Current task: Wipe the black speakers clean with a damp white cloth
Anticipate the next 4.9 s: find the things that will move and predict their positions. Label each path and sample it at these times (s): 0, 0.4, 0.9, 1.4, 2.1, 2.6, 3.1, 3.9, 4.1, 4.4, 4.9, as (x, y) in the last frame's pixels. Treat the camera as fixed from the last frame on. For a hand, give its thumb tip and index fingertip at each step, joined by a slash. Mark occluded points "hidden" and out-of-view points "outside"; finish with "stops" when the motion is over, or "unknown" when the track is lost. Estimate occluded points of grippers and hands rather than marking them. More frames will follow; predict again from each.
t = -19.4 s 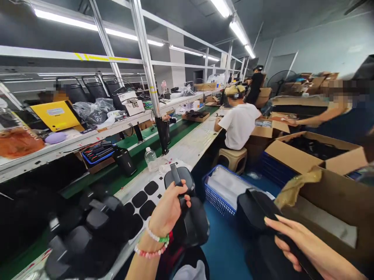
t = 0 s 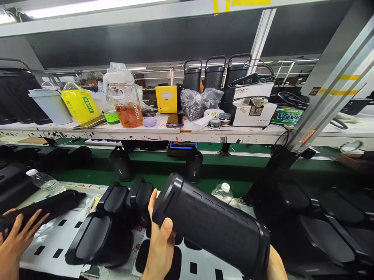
black speaker: (212, 227) (195, 247) (194, 245) (193, 247) (193, 247) (193, 247) (193, 247) (193, 247) (193, 247) (193, 247) (190, 245)
white cloth: hidden (230, 226) (228, 224) (228, 263) (214, 239) (218, 187) (255, 211) (254, 233) (272, 237) (279, 255) (213, 233)
clear plastic bottle: (224, 196) (224, 196) (224, 196) (224, 196) (224, 196) (222, 201) (228, 190) (247, 197) (244, 204) (246, 203) (236, 202)
right hand: (258, 229)/(247, 231) (227, 232)/(231, 250) (238, 225)/(243, 231) (238, 222)/(231, 224) (217, 238)/(210, 232) (225, 190)/(219, 184) (260, 201)/(254, 199) (260, 224)/(257, 222) (281, 234)/(273, 229) (291, 247)/(276, 243) (206, 238)/(206, 227)

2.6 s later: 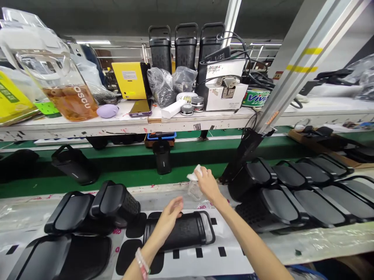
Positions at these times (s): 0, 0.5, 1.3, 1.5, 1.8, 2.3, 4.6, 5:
black speaker: (178, 232) (178, 232) (178, 232) (178, 232) (178, 232) (171, 232) (173, 227) (173, 225)
white cloth: (195, 174) (227, 192) (227, 208) (240, 210) (245, 224) (190, 220) (182, 220) (190, 221)
clear plastic bottle: (198, 189) (201, 179) (220, 181) (218, 187) (221, 184) (212, 185) stops
left hand: (181, 201)/(183, 196) (196, 185)/(208, 167) (214, 185)/(225, 180) (210, 194)/(216, 175) (226, 195)/(212, 173) (151, 246)/(136, 234) (159, 245)/(147, 214) (159, 246)/(147, 215)
right hand: (201, 177)/(195, 172) (232, 183)/(227, 180) (232, 200)/(229, 199) (247, 206)/(242, 202) (254, 215)/(244, 214) (183, 226)/(184, 215) (178, 233)/(172, 217) (187, 236)/(179, 218)

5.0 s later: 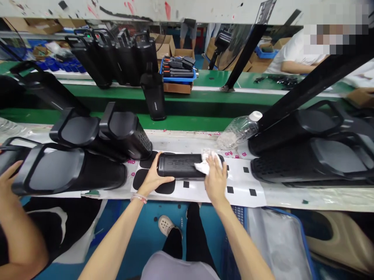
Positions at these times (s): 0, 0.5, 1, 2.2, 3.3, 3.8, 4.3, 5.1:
black speaker: (185, 166) (187, 166) (190, 168) (190, 166) (189, 178) (190, 179) (196, 174) (181, 155)
white cloth: (207, 162) (216, 170) (227, 165) (241, 167) (198, 170) (219, 179) (236, 169) (259, 102)
left hand: (173, 178)/(160, 153) (174, 177)/(160, 152) (166, 174)/(161, 161) (170, 174)/(157, 158) (177, 192)/(159, 165) (177, 195)/(158, 167) (150, 176)/(160, 168) (68, 174)/(91, 144)
right hand: (202, 174)/(195, 158) (226, 183)/(221, 169) (230, 151)/(225, 153) (238, 158)/(236, 156) (194, 174)/(190, 163) (226, 192)/(216, 178) (238, 160)/(236, 161) (266, 96)/(255, 99)

